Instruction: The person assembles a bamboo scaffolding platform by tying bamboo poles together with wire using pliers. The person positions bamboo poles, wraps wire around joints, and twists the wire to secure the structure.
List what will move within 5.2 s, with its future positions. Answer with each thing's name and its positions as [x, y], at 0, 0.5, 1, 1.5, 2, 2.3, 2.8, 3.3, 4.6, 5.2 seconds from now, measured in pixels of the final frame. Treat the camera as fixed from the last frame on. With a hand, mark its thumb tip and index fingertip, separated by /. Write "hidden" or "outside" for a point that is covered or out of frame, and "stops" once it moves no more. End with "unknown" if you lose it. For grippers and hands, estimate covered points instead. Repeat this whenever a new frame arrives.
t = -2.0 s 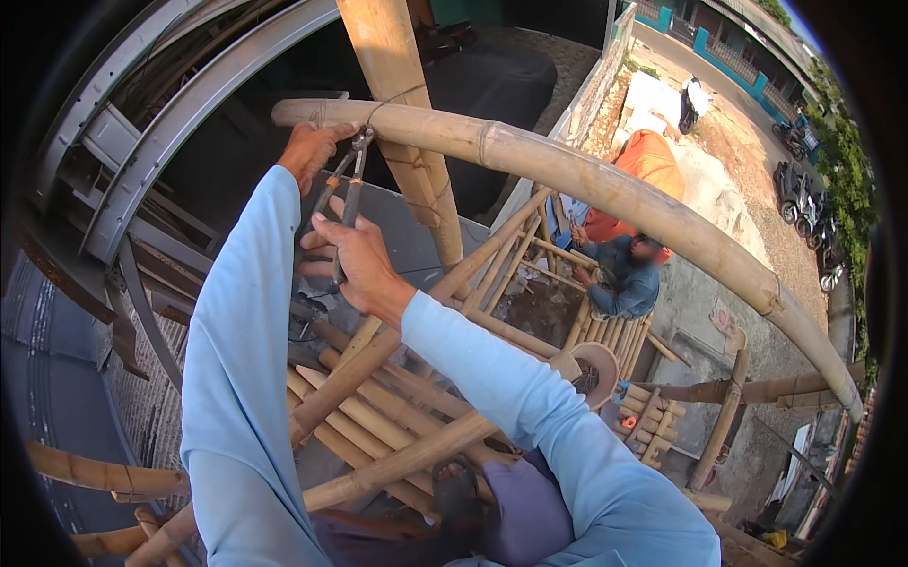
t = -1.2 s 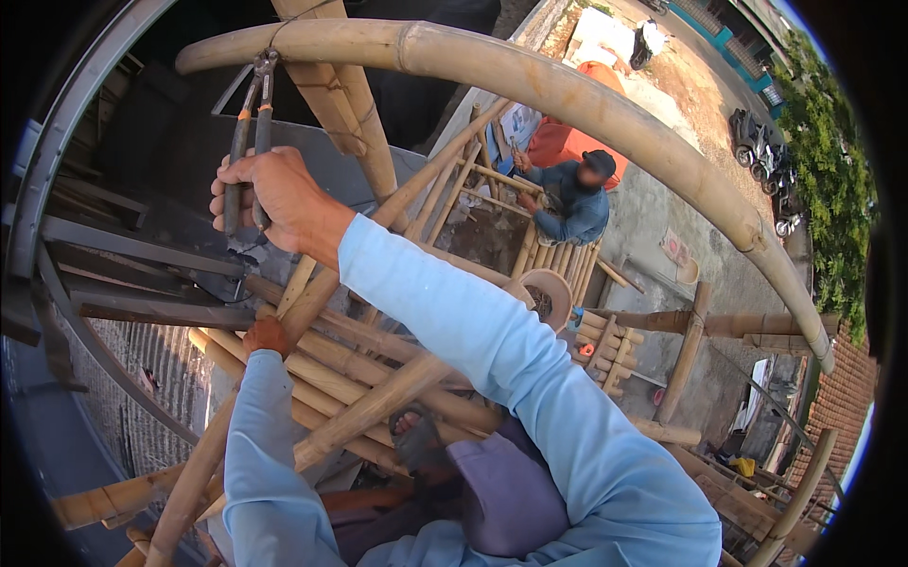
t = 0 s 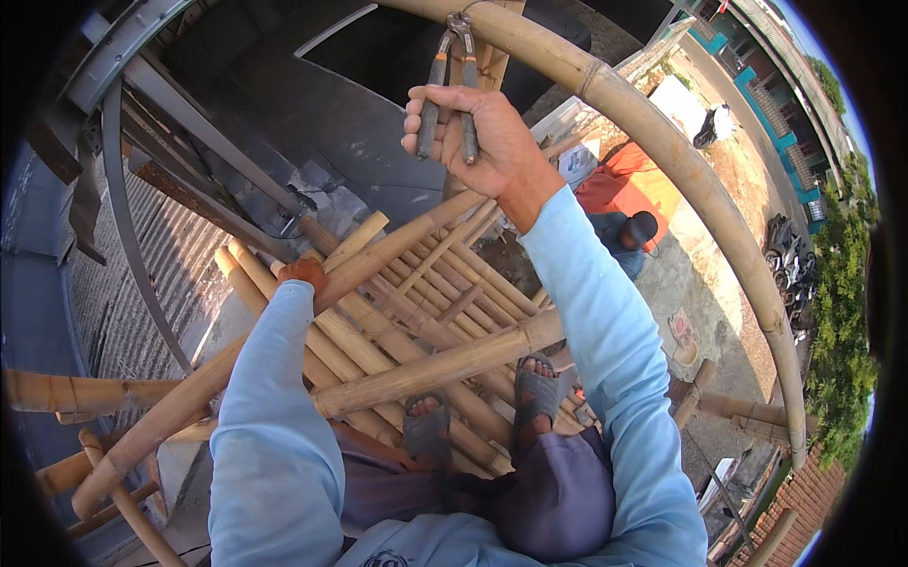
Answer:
pliers with orange and dark handles: [453, 74] [442, 86] [424, 86] [409, 67] [417, 59] [414, 57] [428, 72] [440, 85] [397, 77] hidden
left hand: [318, 269]/[312, 270] [364, 178]/[372, 200] [343, 94]/[366, 104] [288, 108]/[318, 107] [319, 95]/[349, 104] [284, 109]/[315, 111] [506, 53]/[442, 54] [499, 46]/[462, 72] [451, 46]/[418, 65] [437, 46]/[404, 79]
right hand: [431, 85]/[416, 89] [414, 91]/[413, 100] [396, 100]/[401, 103] [380, 82]/[380, 78] [387, 69]/[385, 74] [371, 55]/[365, 71] [385, 97]/[384, 102] [395, 113]/[386, 110] [341, 109]/[333, 127] [390, 129]/[403, 138]

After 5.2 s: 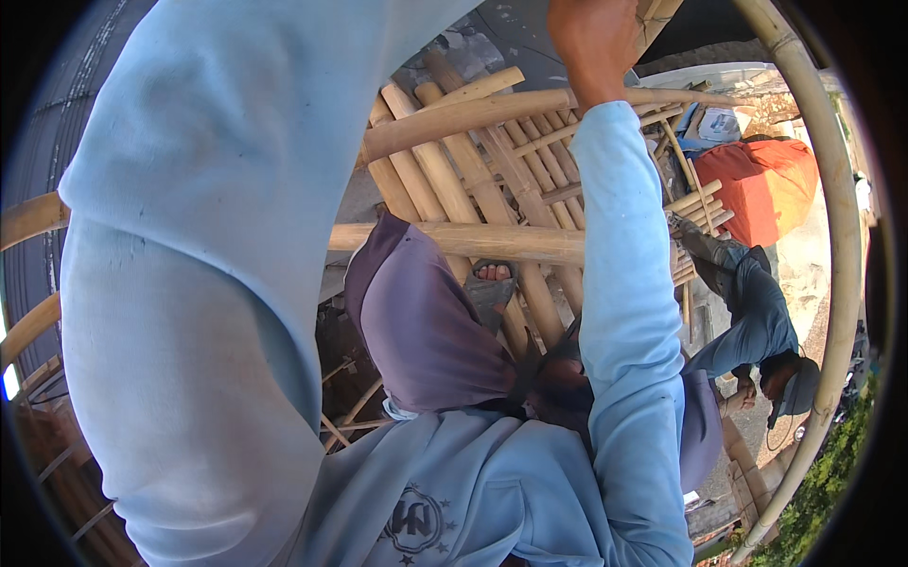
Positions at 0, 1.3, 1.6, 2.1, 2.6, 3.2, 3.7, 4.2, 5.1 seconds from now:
pliers with orange and dark handles: hidden outside outside [689, 39] [793, 51] hidden hidden hidden hidden
right hand: outside/[573, 1] [648, 44]/[659, 45] [629, 38]/[635, 50] [685, 95]/[676, 95] [784, 108]/[763, 88] unknown

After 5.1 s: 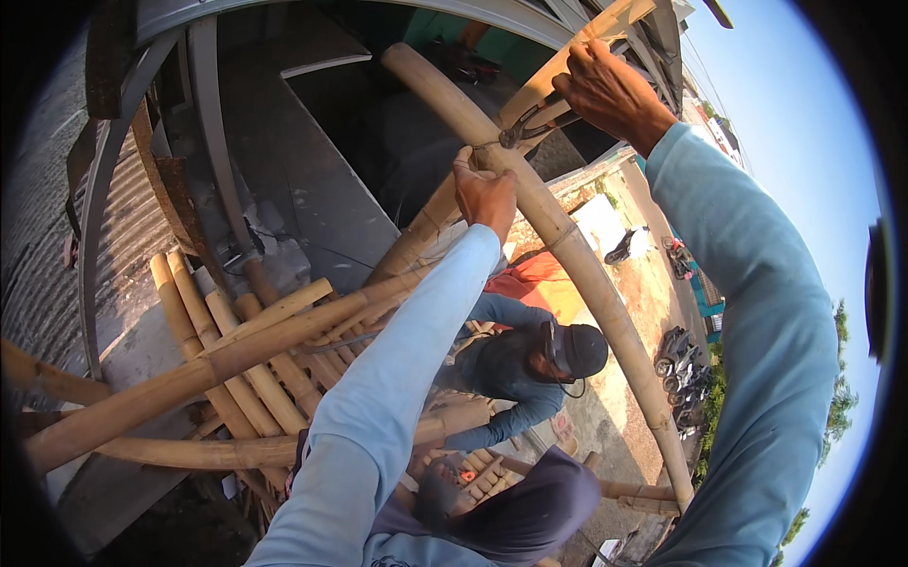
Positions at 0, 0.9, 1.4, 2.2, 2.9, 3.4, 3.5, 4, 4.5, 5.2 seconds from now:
pliers with orange and dark handles: [545, 118] [548, 151] [568, 154] [557, 124] [577, 134] [590, 142] [599, 156] [570, 152] [578, 132] [564, 120]
left hand: [510, 170]/[470, 150] [500, 143]/[479, 122] [504, 162]/[486, 129] [488, 157]/[476, 144] [489, 153]/[470, 133] [485, 159]/[472, 136] [487, 160]/[471, 137] [492, 159]/[476, 136] [483, 156]/[476, 134] [494, 157]/[484, 140]
right hand: [583, 87]/[581, 75] [590, 176]/[593, 170] [611, 162]/[614, 159] [580, 122]/[554, 101] [589, 138]/[597, 128] [628, 168]/[629, 156] [643, 175]/[639, 157] [615, 172]/[602, 139] [621, 145]/[600, 101] [588, 122]/[595, 93]

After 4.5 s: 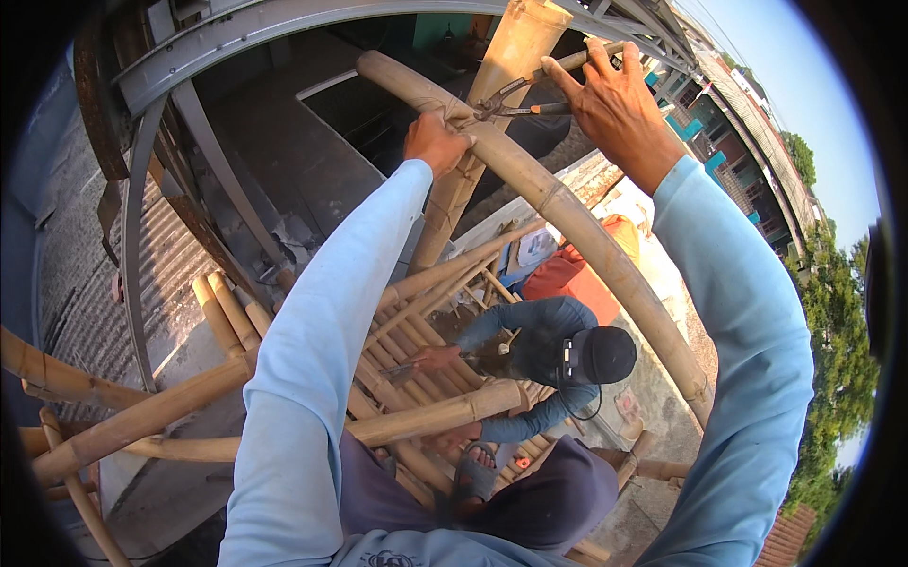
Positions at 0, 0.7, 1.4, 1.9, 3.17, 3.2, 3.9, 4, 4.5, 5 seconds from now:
pliers with orange and dark handles: [539, 92] [518, 83] [506, 83] [533, 134] [585, 125] [585, 126] [698, 192] [611, 217] [472, 332] [410, 384]
thin tie wire: [463, 120] [472, 126] [473, 124] [470, 119] [563, 74] [565, 72] [670, 76] [487, 64] [257, 177] [164, 273]
left hand: [467, 139]/[458, 119] [474, 137]/[465, 123] [474, 132]/[471, 124] [470, 127]/[460, 120] [377, 144]/[404, 172] [374, 151]/[400, 178] [318, 207]/[329, 188] [373, 182]/[371, 167] [292, 213]/[335, 251] [189, 307]/[248, 345]
right hand: [588, 93]/[552, 55] [540, 78]/[542, 48] [526, 51]/[518, 40] [579, 146]/[577, 136] [589, 162]/[593, 169] [579, 159]/[585, 165] [668, 245]/[668, 230] [590, 295]/[589, 270] [496, 393]/[474, 377] [465, 426]/[402, 394]

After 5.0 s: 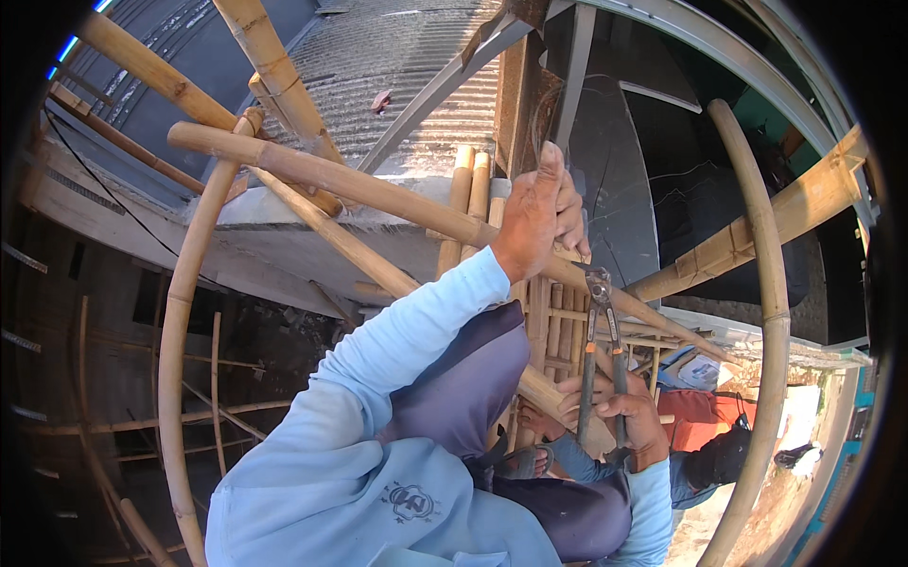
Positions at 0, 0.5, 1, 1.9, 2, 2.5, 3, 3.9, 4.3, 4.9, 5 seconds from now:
pliers with orange and dark handles: [603, 349] [626, 375] [603, 382] [593, 395] [589, 400] [590, 403] [588, 409] [589, 408] [586, 417] [578, 413] [577, 408]
thin tie wire: [546, 106] [422, 182] [501, 309] [548, 324] [531, 344] [512, 309] [489, 292] hidden hidden hidden hidden
left hand: [546, 143]/[551, 208] [423, 219]/[382, 254] [499, 327]/[488, 319] [529, 316]/[538, 305] [515, 345]/[519, 333] [508, 302]/[505, 289] [483, 277]/[478, 266] [497, 256]/[494, 242] [443, 205]/[441, 210] [449, 207]/[454, 212] [445, 207]/[451, 211]
right hand: [611, 411]/[584, 352] [613, 418]/[608, 383] [590, 417]/[595, 389] [574, 425]/[589, 402] [570, 427]/[586, 406] [570, 431]/[587, 412] [569, 433]/[585, 414] [570, 435]/[587, 411] [566, 442]/[582, 421] [559, 437]/[576, 419] [558, 435]/[572, 419]

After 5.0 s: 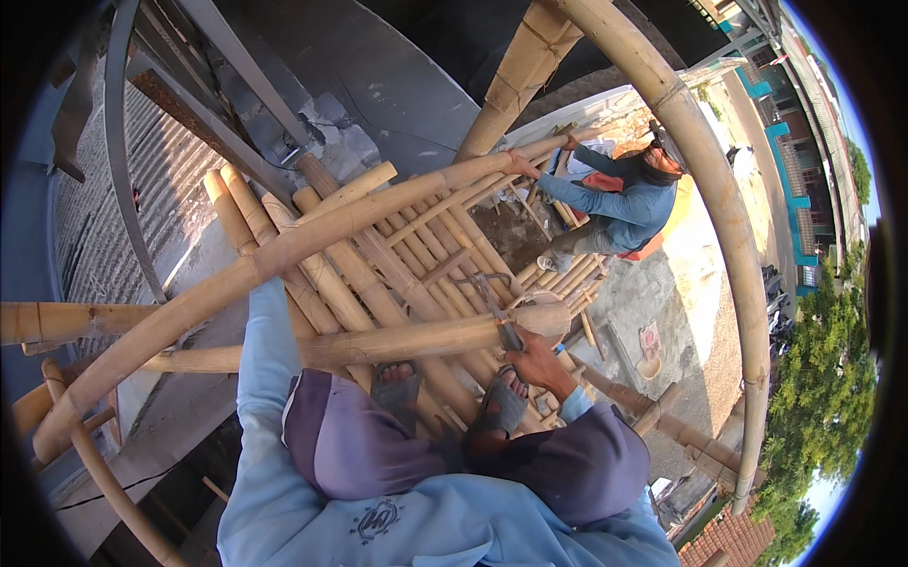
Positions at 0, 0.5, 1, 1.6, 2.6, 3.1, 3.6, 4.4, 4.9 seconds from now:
pliers with orange and dark handles: [502, 318] [520, 324] [519, 322] [495, 320] [508, 314] [480, 369] [450, 377] [467, 393] [538, 228]
left hand: [237, 240]/[245, 237] [174, 271]/[181, 269] [155, 298]/[161, 297] [194, 281]/[197, 279] [208, 258]/[217, 256] [186, 343]/[177, 339] [114, 397]/[108, 392] [88, 400]/[85, 397] [84, 433]/[77, 431]
right hand: [506, 358]/[506, 329] [525, 361]/[520, 336] [522, 357]/[518, 330] [504, 355]/[497, 330] [510, 351]/[512, 319] [488, 386]/[481, 357] [469, 394]/[462, 370] [485, 386]/[485, 372] [559, 221]/[551, 223]

